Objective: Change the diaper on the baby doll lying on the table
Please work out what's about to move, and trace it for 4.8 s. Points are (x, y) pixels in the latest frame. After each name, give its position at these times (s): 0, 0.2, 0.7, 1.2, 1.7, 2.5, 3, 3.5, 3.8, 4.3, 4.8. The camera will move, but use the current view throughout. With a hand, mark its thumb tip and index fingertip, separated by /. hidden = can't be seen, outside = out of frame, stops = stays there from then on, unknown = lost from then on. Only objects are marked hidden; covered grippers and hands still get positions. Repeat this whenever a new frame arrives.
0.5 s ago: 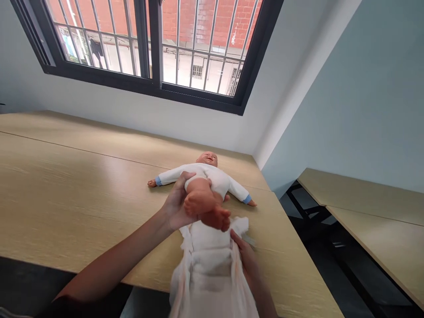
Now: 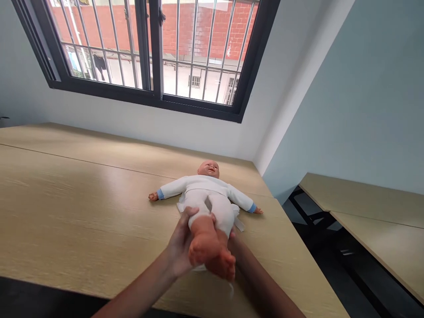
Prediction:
white printed diaper: (208, 269) (205, 264) (199, 252) (199, 252) (199, 252) (200, 215) (206, 211) (215, 215) (208, 221) stops
left hand: (202, 211)/(214, 221) (198, 236)/(210, 246) (195, 245)/(214, 248) (174, 235)/(182, 237) (170, 238)/(173, 226) (176, 243)/(177, 225) (180, 239)/(185, 221) (223, 223)/(229, 210) (223, 213)/(225, 200) (221, 206)/(220, 193) (219, 209)/(219, 195)

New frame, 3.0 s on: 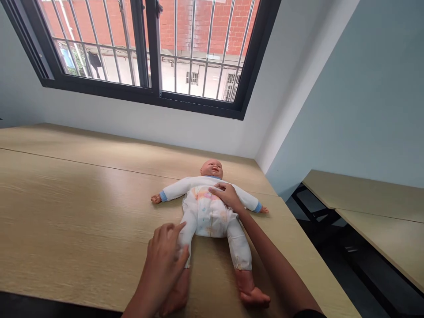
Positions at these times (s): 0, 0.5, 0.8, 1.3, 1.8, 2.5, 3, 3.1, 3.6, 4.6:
white printed diaper: (210, 213) (220, 217) (213, 222) (212, 221) (212, 222) (210, 213) (209, 215) stops
left hand: (186, 244)/(190, 225) (230, 226)/(235, 212) (229, 215)/(230, 201) (226, 208)/(224, 194) (224, 210)/(223, 196) (186, 194)/(188, 193) (188, 210)/(183, 211) (186, 212)/(182, 210) (183, 204)/(189, 194) (180, 214)/(183, 210)
right hand: (209, 189)/(214, 194) (242, 196)/(242, 202) (245, 227)/(247, 224) (261, 213)/(252, 210) (224, 199)/(216, 201) (231, 194)/(230, 191) (232, 199)/(230, 195) (228, 200)/(228, 196) (222, 204)/(222, 198) (222, 205)/(221, 200)

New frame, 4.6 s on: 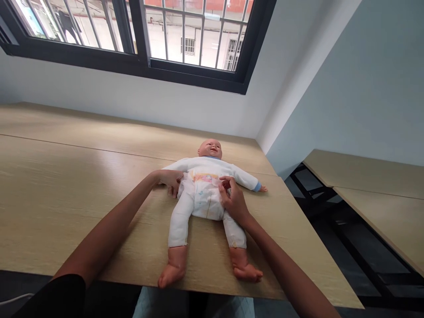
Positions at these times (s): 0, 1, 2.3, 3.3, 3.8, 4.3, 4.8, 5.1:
left hand: (178, 195)/(181, 192) (178, 187)/(177, 181) unknown

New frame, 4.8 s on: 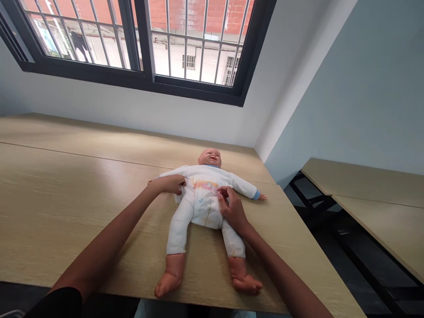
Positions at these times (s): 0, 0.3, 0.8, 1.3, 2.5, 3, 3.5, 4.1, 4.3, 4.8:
left hand: (178, 194)/(181, 191) (177, 189)/(178, 185) (170, 182)/(175, 178) (169, 179)/(173, 175) (209, 192)/(201, 188) (208, 194)/(203, 193) (209, 188)/(201, 183) (210, 209)/(200, 205) (208, 212)/(194, 209) (208, 213)/(190, 212)
right hand: (220, 195)/(217, 192) (220, 195)/(217, 192) (211, 195)/(207, 190) (185, 189)/(186, 194) (205, 166)/(198, 164) (199, 168)/(194, 167) (218, 183)/(218, 171) (209, 203)/(202, 183) (203, 207)/(190, 187) (201, 210)/(186, 192)

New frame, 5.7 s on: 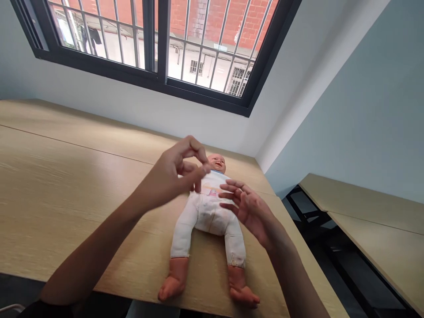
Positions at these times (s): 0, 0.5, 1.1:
left hand: (212, 167)/(202, 162) (201, 178)/(193, 187) (209, 185)/(210, 192)
right hand: (241, 192)/(227, 183) (237, 191)/(234, 195) (232, 182)/(217, 187)

